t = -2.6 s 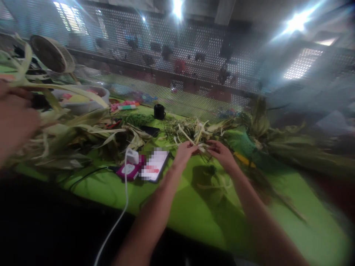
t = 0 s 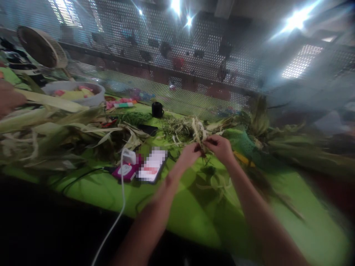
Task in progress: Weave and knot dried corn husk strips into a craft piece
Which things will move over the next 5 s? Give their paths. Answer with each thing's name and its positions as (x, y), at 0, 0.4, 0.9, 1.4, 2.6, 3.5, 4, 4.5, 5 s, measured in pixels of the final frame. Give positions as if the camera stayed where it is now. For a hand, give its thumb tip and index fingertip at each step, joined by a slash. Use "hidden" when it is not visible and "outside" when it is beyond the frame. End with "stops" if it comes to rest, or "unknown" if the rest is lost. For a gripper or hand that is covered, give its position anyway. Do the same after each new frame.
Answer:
left hand: (204, 152)/(206, 149) (204, 148)/(206, 149) (204, 149)/(205, 148) (204, 147)/(206, 147) (203, 152)/(203, 154) (205, 148)/(205, 152) (208, 151)/(206, 153) (207, 153)/(205, 156) (205, 155)/(205, 157)
right hand: (204, 142)/(204, 143) (204, 142)/(204, 143) (210, 143)/(210, 136) (209, 150)/(206, 149) (204, 149)/(204, 148) (208, 146)/(209, 143) (213, 139)/(210, 141) (205, 148)/(209, 153) (202, 151)/(202, 154)

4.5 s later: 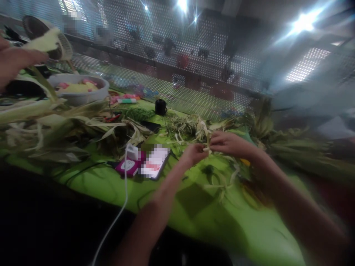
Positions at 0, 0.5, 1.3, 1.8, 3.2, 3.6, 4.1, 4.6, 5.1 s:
knotted corn husk strips with long loose ends: (208, 149) (207, 146) (203, 146) (196, 146) (203, 145) (206, 147) (210, 146) (207, 145) (208, 144)
left hand: (210, 152)/(208, 155) (208, 154)/(207, 156) (212, 150)/(208, 152) (199, 141)/(196, 144) (204, 139)/(200, 148) (208, 142)/(205, 151) (213, 146)/(205, 152) (216, 152)/(211, 155) (209, 147)/(209, 150)
right hand: (209, 148)/(213, 152) (206, 150)/(205, 153) (206, 146)/(203, 147) (197, 153)/(198, 149) (209, 149)/(209, 147) (211, 144)/(211, 147) (218, 141)/(216, 143) (210, 144)/(208, 144) (219, 139)/(217, 139)

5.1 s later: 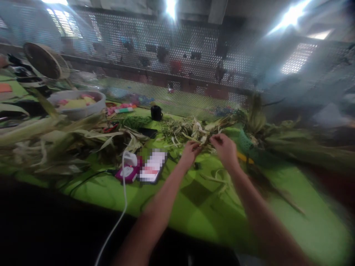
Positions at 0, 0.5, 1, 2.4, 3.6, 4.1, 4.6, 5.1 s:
right hand: (211, 138)/(210, 139) (206, 147)/(204, 146) (206, 145)/(206, 146) (205, 144)/(206, 147) (203, 149)/(202, 150) (200, 149)/(200, 148) (202, 144)/(202, 145) (206, 143)/(207, 147)

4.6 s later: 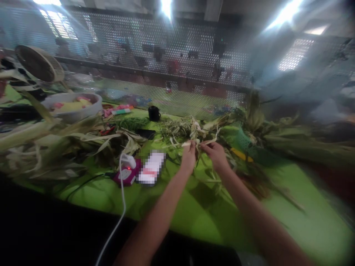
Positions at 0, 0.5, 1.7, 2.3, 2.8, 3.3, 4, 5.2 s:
right hand: (200, 144)/(201, 145) (205, 143)/(206, 147) (203, 145)/(202, 144) (204, 144)/(205, 145) (196, 154)/(199, 147) (201, 149)/(201, 148) (204, 142)/(203, 146) (203, 145)/(204, 146)

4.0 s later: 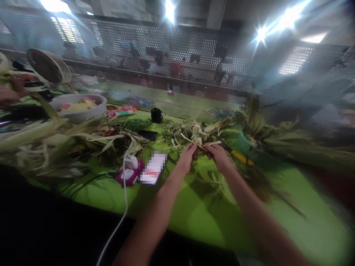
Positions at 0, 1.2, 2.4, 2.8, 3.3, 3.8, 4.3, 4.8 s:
knotted corn husk strips with long loose ends: (200, 146) (204, 147) (200, 148) (209, 154) (210, 153) (211, 155) stops
small woven corn husk piece: hidden hidden hidden hidden hidden (190, 115) (190, 112) (187, 128)
left hand: (200, 144)/(199, 146) (207, 150)/(207, 150) (201, 146)/(199, 151) (214, 153)/(211, 159) (214, 152)/(211, 159) (215, 155)/(212, 160) stops
right hand: (205, 144)/(204, 148) (204, 147)/(205, 148) (205, 151)/(204, 150) (192, 123)/(189, 123) (185, 128)/(186, 127) (194, 116)/(195, 112) (195, 112)/(197, 110) (185, 126)/(187, 125)

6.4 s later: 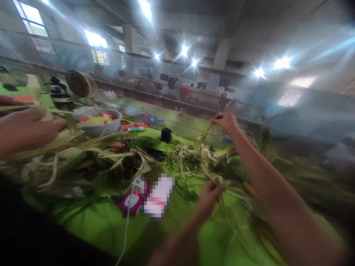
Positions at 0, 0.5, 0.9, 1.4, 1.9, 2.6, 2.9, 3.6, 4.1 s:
knotted corn husk strips with long loose ends: (220, 183) (220, 183) (220, 184) (220, 183) (220, 183) (204, 171) (209, 172) (221, 185) (219, 181)
small woven corn husk piece: (206, 132) (207, 133) (207, 133) (205, 133) (202, 133) (204, 151) hidden hidden hidden
left hand: (225, 185)/(222, 190) (226, 186)/(223, 191) (225, 187)/(223, 191) (224, 186)/(223, 190) (224, 186)/(222, 190) (209, 170)/(207, 175) (210, 171)/(212, 173) (228, 190)/(224, 192) (224, 187)/(220, 180)

